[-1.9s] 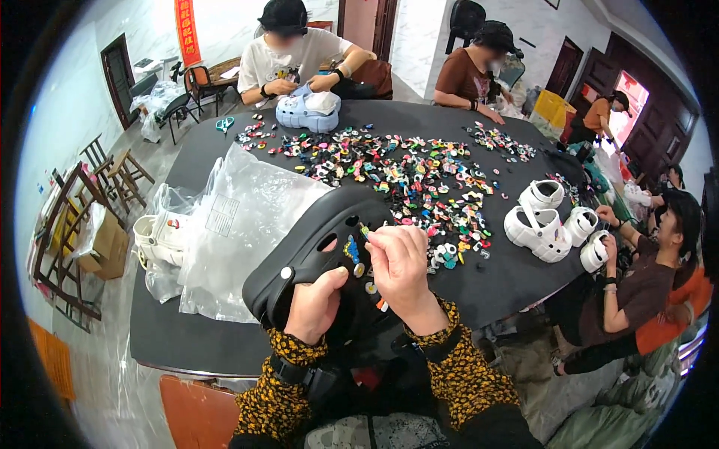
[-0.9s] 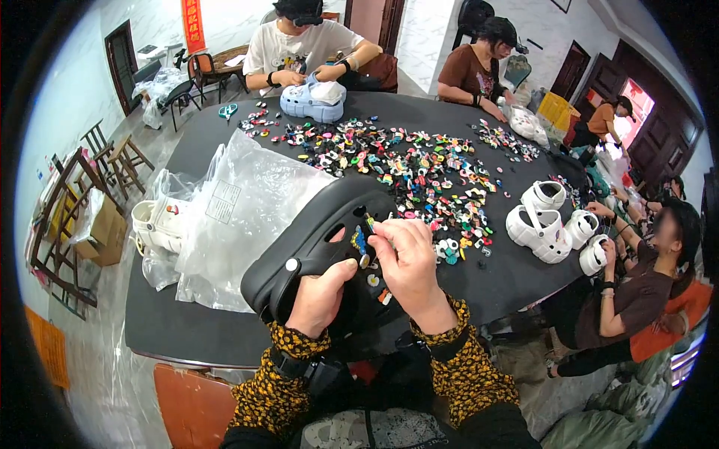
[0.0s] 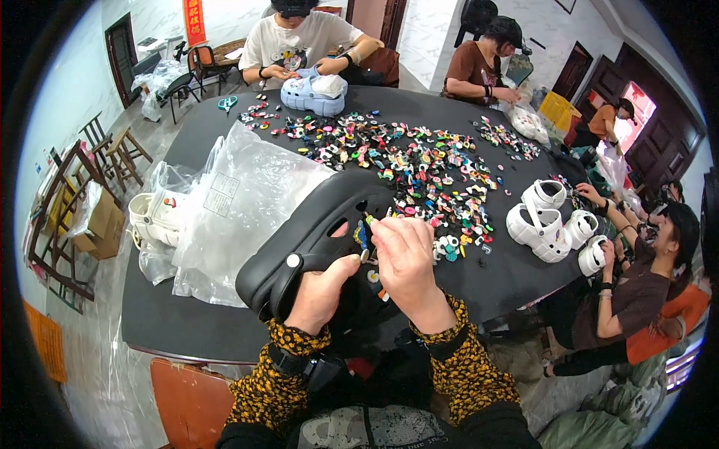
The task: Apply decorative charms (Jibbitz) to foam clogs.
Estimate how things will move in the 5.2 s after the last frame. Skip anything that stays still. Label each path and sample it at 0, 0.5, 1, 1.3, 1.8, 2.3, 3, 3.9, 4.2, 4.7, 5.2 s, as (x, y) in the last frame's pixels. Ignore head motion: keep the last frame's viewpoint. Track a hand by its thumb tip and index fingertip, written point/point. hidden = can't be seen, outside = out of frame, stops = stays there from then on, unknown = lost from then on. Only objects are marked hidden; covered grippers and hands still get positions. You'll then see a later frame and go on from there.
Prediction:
black foam clog: (315, 238) (315, 239) (313, 239) (312, 240) (307, 241) (307, 242) (305, 243) (303, 242) (303, 243) (297, 245) (298, 245)
yellow-green shoe charm: (370, 220) (369, 222) (368, 222) (364, 220) (387, 214) hidden hidden hidden hidden hidden hidden
dark green shoe charm: hidden hidden hidden hidden hidden hidden (458, 214) (430, 215) (378, 212) (352, 215) (352, 208)
left hand: (354, 259)/(351, 223) (354, 260)/(352, 225) (349, 265)/(349, 227) (350, 264)/(349, 227) (313, 241)/(322, 234) (320, 241)/(331, 238) (321, 242)/(331, 237) (325, 242)/(334, 235) (333, 245)/(341, 237) stops
right hand: (378, 240)/(374, 223) (381, 254)/(372, 227) (379, 253)/(367, 231) (377, 254)/(366, 230) (399, 207)/(398, 203) (453, 220)/(450, 218) (464, 213)/(459, 209) (435, 218)/(427, 202) (385, 216)/(375, 196) (358, 219)/(352, 211) (366, 218)/(364, 209)

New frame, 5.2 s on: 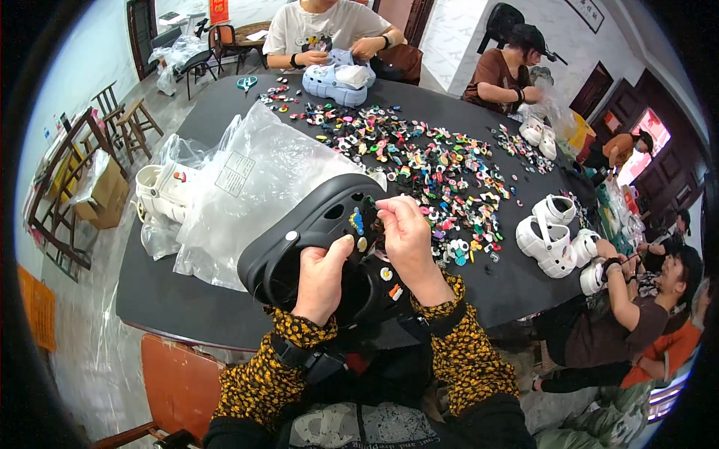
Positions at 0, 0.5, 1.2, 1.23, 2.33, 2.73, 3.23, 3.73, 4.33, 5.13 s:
dark green shoe charm: (370, 202) (370, 208) (368, 210) (368, 211) (370, 219) (361, 215) (365, 214) (357, 216) (358, 225) (431, 221)
left hand: (347, 236)/(355, 233) (355, 237)/(359, 229) (357, 245)/(358, 219) (357, 245)/(357, 218) (356, 266)/(357, 223) (350, 258)/(349, 220) (347, 250)/(345, 234) (343, 254)/(341, 234) (341, 252)/(340, 235) (346, 249)/(344, 239)
right hand: (383, 213)/(382, 204) (380, 217)/(379, 208) (379, 225)/(377, 214) (380, 224)/(377, 214) (383, 243)/(371, 227) (376, 241)/(364, 224) (368, 230)/(373, 220) (368, 235)/(366, 223) (364, 241)/(368, 232) (441, 229)/(438, 220)

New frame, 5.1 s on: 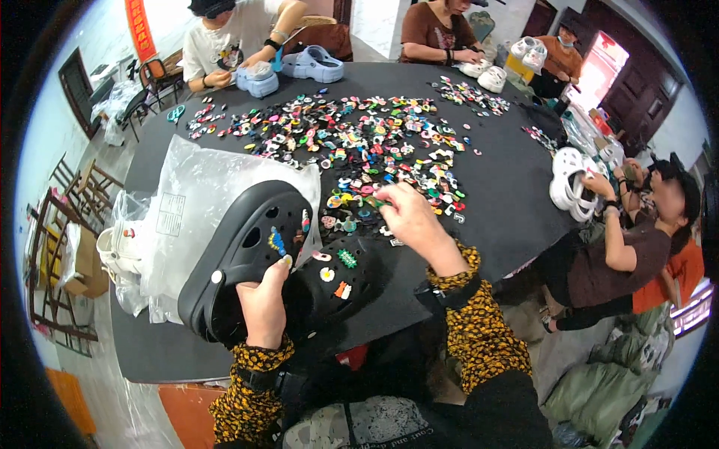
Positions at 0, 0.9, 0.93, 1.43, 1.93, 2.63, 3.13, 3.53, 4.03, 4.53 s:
purple shoe charm: hidden hidden hidden hidden (343, 211) (376, 213) (290, 225) (294, 223) (290, 222) (292, 215)
right hand: (387, 206)/(382, 198) (350, 224)/(344, 219) (350, 222)/(346, 217) (345, 242)/(335, 243) (357, 217)/(353, 212) (378, 211)/(370, 206) (302, 225)/(292, 218) (302, 229)/(293, 216) (299, 227)/(295, 220) (302, 217)/(298, 214)

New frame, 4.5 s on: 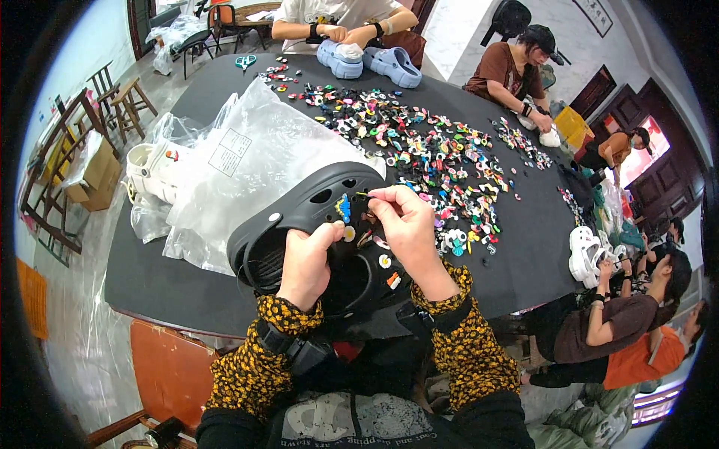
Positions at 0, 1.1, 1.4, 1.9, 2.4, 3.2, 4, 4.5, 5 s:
black foam clog: (306, 220) (301, 222) (297, 222) (300, 225) (298, 223) (310, 227) (297, 216) (288, 220) (250, 181)
black foam clog: (368, 278) (368, 278) (368, 278) (368, 278) (368, 278) (368, 278) (368, 278) (357, 270) (335, 212)
purple shoe charm: (365, 195) (349, 202) (346, 204) (351, 210) (355, 210) hidden hidden hidden (413, 241)
left hand: (340, 225)/(341, 211) (341, 235)/(340, 216) (329, 245)/(330, 228) (339, 249)/(338, 226) (347, 243)/(345, 226) (355, 257)/(363, 233) (332, 257)/(325, 226) (339, 259)/(324, 238) (293, 188)/(293, 189)
right hand: (374, 201)/(371, 196) (359, 235)/(359, 198) (362, 239)/(355, 207) (366, 244)/(359, 214) (362, 221)/(366, 211) (390, 237)/(393, 222) (415, 236)/(415, 224) (415, 261)/(421, 240) (426, 258)/(432, 235)

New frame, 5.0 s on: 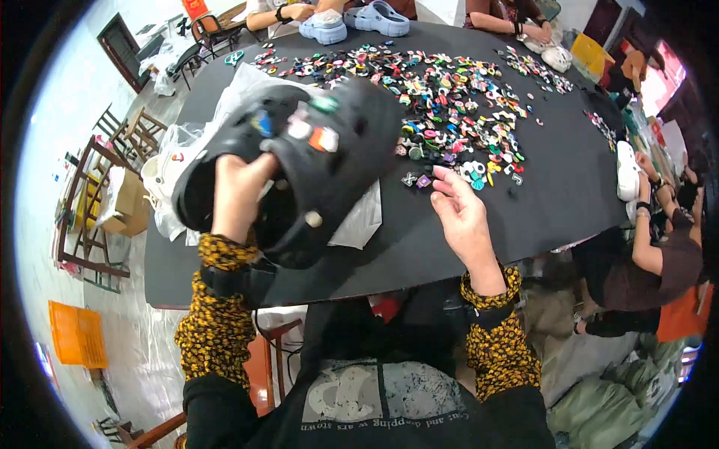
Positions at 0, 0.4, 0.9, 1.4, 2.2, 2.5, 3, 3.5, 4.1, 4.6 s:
black foam clog: (234, 157) (207, 149) (232, 164) (233, 174) (248, 182) (261, 177) (479, 173) (557, 160) (560, 149) (560, 149)
black foam clog: (326, 166) (270, 139) (286, 154) (305, 167) (307, 161) (339, 141) (556, 165) (594, 176) (599, 184) (599, 184)
empty clear plastic bag: (343, 213) (343, 213) (343, 213) (274, 162) (273, 165) (296, 153) (519, 175) (566, 176) (564, 185) (564, 185)
left hand: (273, 152)/(277, 154) (222, 139)/(228, 139) (252, 150)/(256, 154) (254, 186)/(248, 185) (211, 180)/(211, 187) (218, 174)/(215, 187) (452, 154)/(443, 159) (537, 171)/(528, 145) (470, 271)/(475, 257) (451, 280)/(479, 253)
right hand: (433, 195)/(436, 169) (382, 196)/(385, 179) (365, 207)/(374, 186) (342, 200)/(352, 206) (339, 174)/(347, 172) (380, 152)/(385, 146) (574, 188)/(577, 192) (606, 192)/(608, 193) (537, 363)/(528, 362) (469, 365)/(467, 365)

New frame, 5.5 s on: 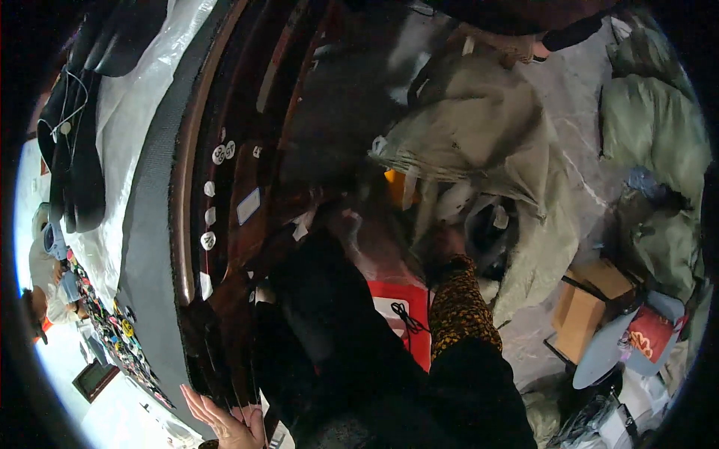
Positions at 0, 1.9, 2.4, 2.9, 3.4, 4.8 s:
bagged pair of white clogs: (455, 202) (468, 371) outside outside outside outside
left hand: (251, 411)/(199, 392) (268, 387)/(208, 368) outside (205, 448)/(193, 437) (211, 443)/(208, 439) (213, 441)/(215, 443)
right hand: (434, 231)/(433, 229) (485, 312)/(498, 285) outside outside (168, 434)/(163, 421) outside

